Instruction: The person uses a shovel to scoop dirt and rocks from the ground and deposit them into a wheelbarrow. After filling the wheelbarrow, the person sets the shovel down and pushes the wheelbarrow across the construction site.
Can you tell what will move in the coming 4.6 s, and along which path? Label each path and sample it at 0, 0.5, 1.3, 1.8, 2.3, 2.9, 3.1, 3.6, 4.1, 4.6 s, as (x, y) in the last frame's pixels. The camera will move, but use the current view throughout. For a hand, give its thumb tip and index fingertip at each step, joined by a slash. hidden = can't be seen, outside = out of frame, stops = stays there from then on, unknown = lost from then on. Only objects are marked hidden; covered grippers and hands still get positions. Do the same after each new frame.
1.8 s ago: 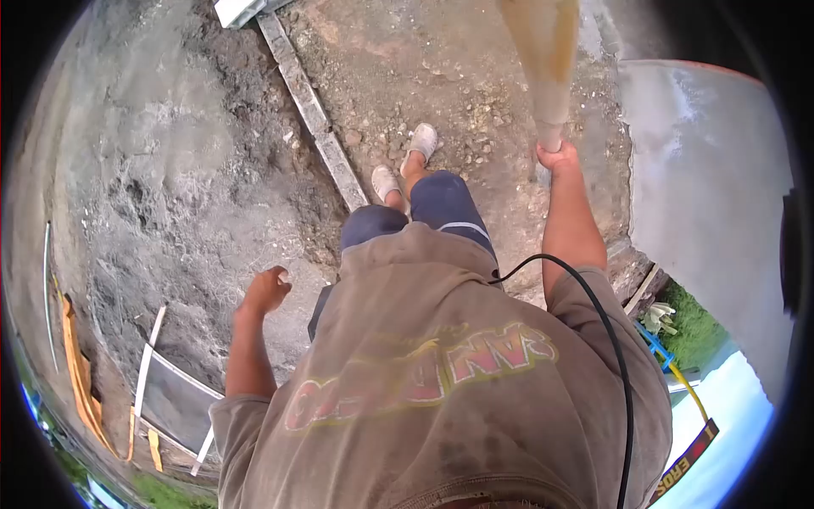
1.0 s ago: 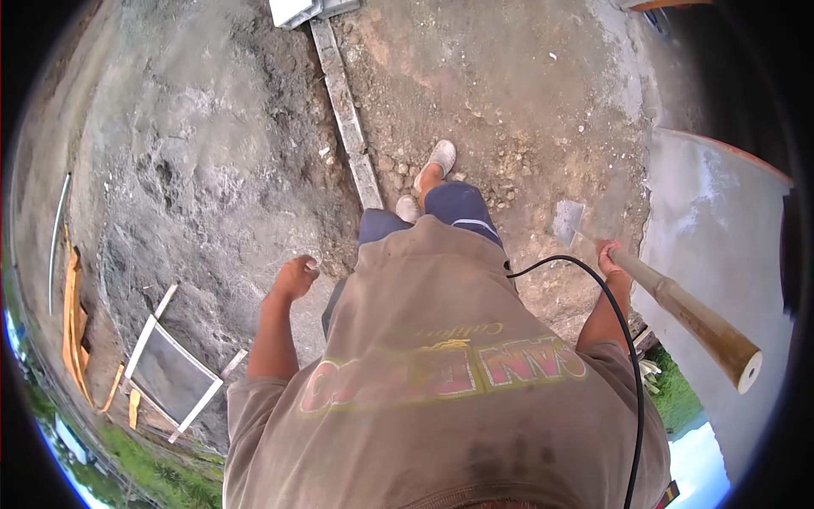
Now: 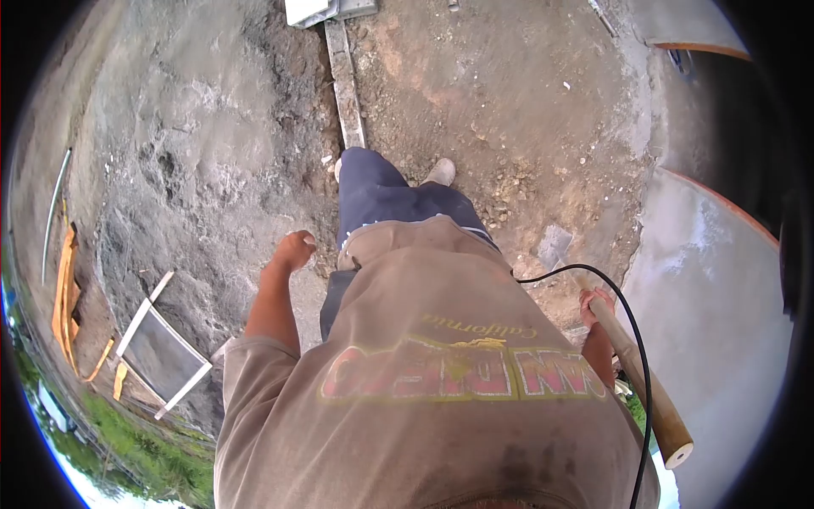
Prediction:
shovel with long bamboo handle: (598, 305) (607, 294) (613, 294) (631, 293) (629, 284) (597, 254) (580, 230) (556, 207) (545, 248) (509, 349)
left hand: (312, 248)/(312, 241) (309, 213)/(310, 207) (297, 142)/(298, 136) (288, 164)/(286, 158) (300, 170)/(300, 166) (260, 71)/(262, 73) (245, 26)/(246, 27) outside outside (354, 22)/(355, 23)
right hand: (597, 287)/(592, 287) (603, 274)/(596, 277) (613, 275)/(605, 276) (637, 275)/(618, 275) (631, 264)/(619, 266) (604, 237)/(596, 235) (593, 208)/(580, 200) (562, 190)/(558, 191) (557, 234)/(549, 230) (518, 345)/(512, 332)

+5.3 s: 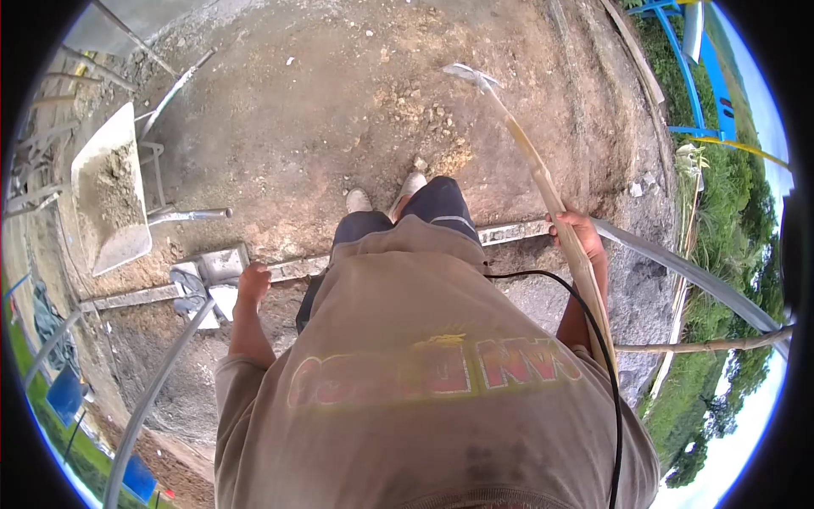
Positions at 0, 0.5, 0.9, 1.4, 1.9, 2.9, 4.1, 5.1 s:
shovel with long bamboo handle: (560, 219) (572, 190) (595, 136) (593, 91) (541, 8) outside (599, 101) (562, 112)
left hand: (267, 275)/(269, 272) (309, 244)/(308, 238) (333, 228)/(332, 228) (391, 134)/(383, 135) (369, 78)/(362, 82) (622, 141)/(616, 145) (687, 159)/(689, 173) (696, 128)/(692, 136)
right hand: (558, 214)/(551, 199) (576, 193)/(565, 178) (598, 143)/(586, 134) (597, 89)/(582, 85) (539, 5)/(527, 9) outside/(517, 9) (551, 96)/(549, 94) (574, 127)/(574, 123)

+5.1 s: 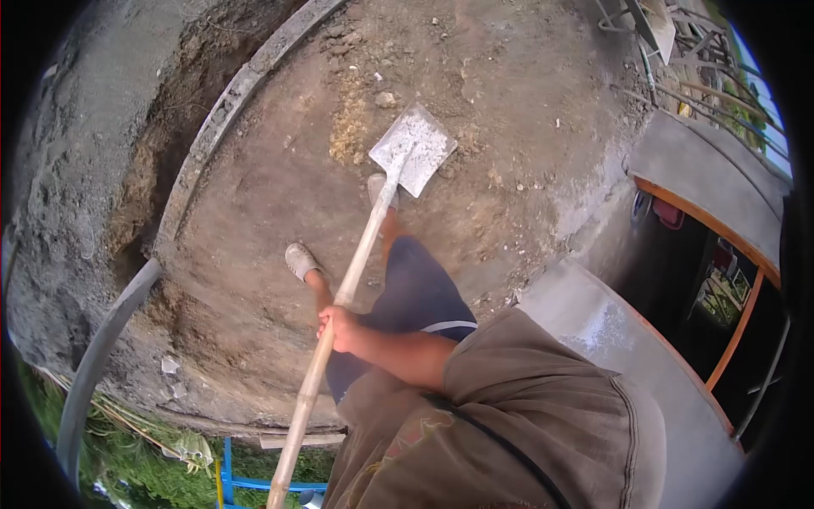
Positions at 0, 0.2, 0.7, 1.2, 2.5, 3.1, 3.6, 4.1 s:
shovel with long bamboo handle: (341, 305) (376, 261) (449, 261) (429, 286) (449, 294) (498, 219) (455, 283) (449, 316)
left hand: outside/(264, 505) (310, 479)/(302, 475) (370, 459)/(359, 452) (399, 495)/(385, 491) (436, 493)/(421, 487) (460, 421)/(448, 412) (446, 466)/(441, 460) (443, 505)/(419, 498)
right hand: (320, 311)/(325, 314) (364, 251)/(370, 253) (442, 224)/(443, 229) (411, 299)/(416, 300) (435, 301)/(441, 302) (482, 186)/(485, 188) (442, 279)/(445, 277) (436, 299)/(443, 301)

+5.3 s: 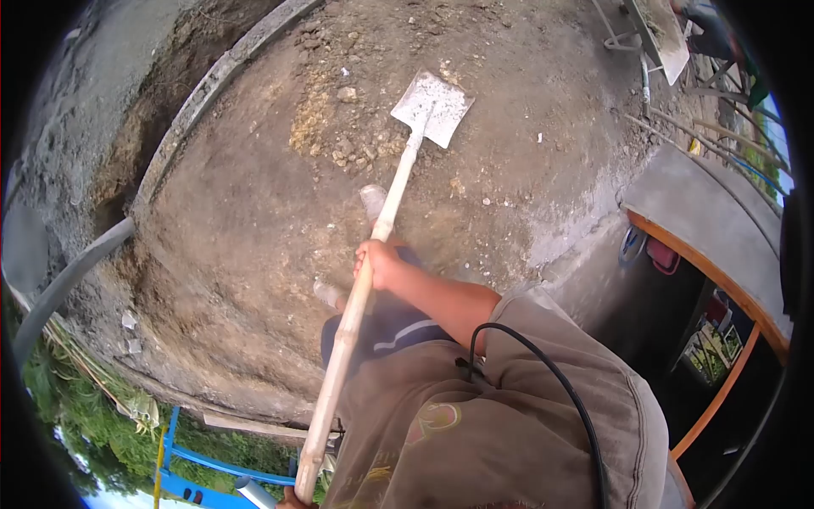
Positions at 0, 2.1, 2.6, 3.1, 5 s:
shovel with long bamboo handle: (371, 257) (502, 290) (541, 256) hidden (651, 181)
left hand: (314, 503)/(299, 493) (511, 483)/(497, 485) (529, 447)/(519, 445) unknown
right hand: (360, 249)/(365, 251) (486, 288)/(490, 289) (510, 223)/(513, 227) unknown

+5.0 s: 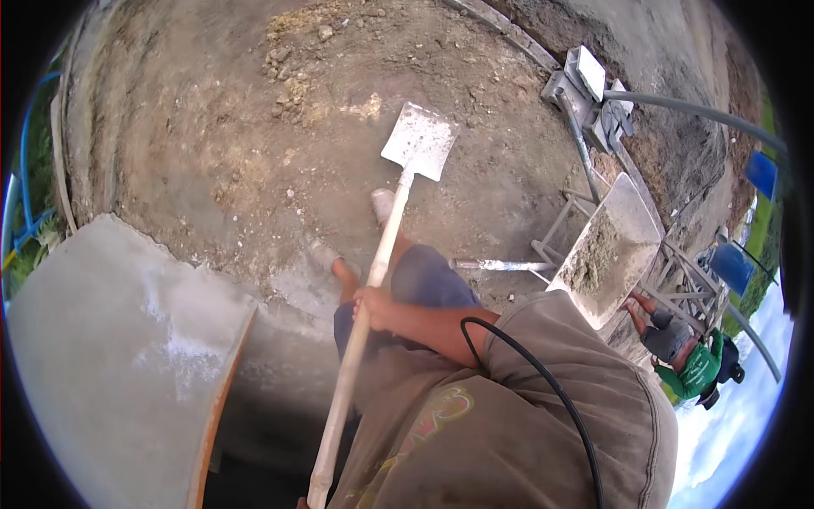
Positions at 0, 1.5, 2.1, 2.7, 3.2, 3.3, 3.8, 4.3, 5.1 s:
shovel with long bamboo handle: (373, 288) (373, 299) (373, 296) (373, 287) (392, 216) (385, 240) (409, 220) (325, 208) (397, 56)
left hand: outside (351, 482)/(339, 470) (346, 488)/(340, 476) (345, 485)/(334, 484) (355, 439)/(339, 425) (339, 461)/(323, 452) (285, 415)/(277, 402) (166, 369)/(165, 354) (118, 96)/(123, 86)
right hand: (354, 298)/(358, 297) (374, 282)/(376, 286) (369, 283)/(371, 286) (364, 283)/(366, 283) (384, 201)/(387, 203) (375, 228)/(379, 230) (406, 202)/(405, 206) (360, 172)/(358, 179) (417, 74)/(414, 78)

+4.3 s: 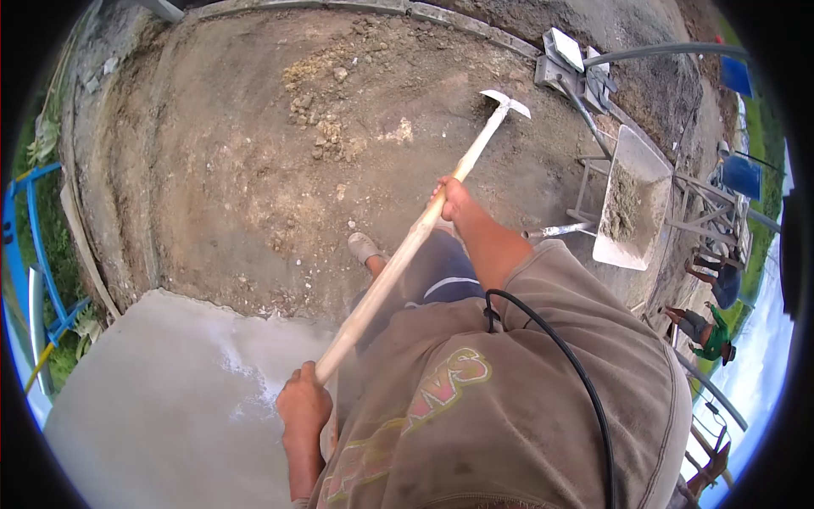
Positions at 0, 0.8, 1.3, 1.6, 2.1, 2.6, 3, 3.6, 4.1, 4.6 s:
shovel with long bamboo handle: (439, 204) (457, 80) (246, 42) (183, 43) outside (214, 4) outside (173, 31) (238, 90) (238, 99)
left hand: (316, 389)/(312, 375) (237, 122)/(237, 114) (66, 115)/(68, 110) unknown
right hand: (438, 178)/(439, 184) (459, 91)/(458, 95) (275, 53)/(276, 60) (197, 48)/(195, 50) (270, 7)/(268, 11) (223, 1)/(221, 4) (294, 5)/(291, 16) (176, 19)/(174, 22) (269, 101)/(266, 100) (266, 104)/(267, 119)

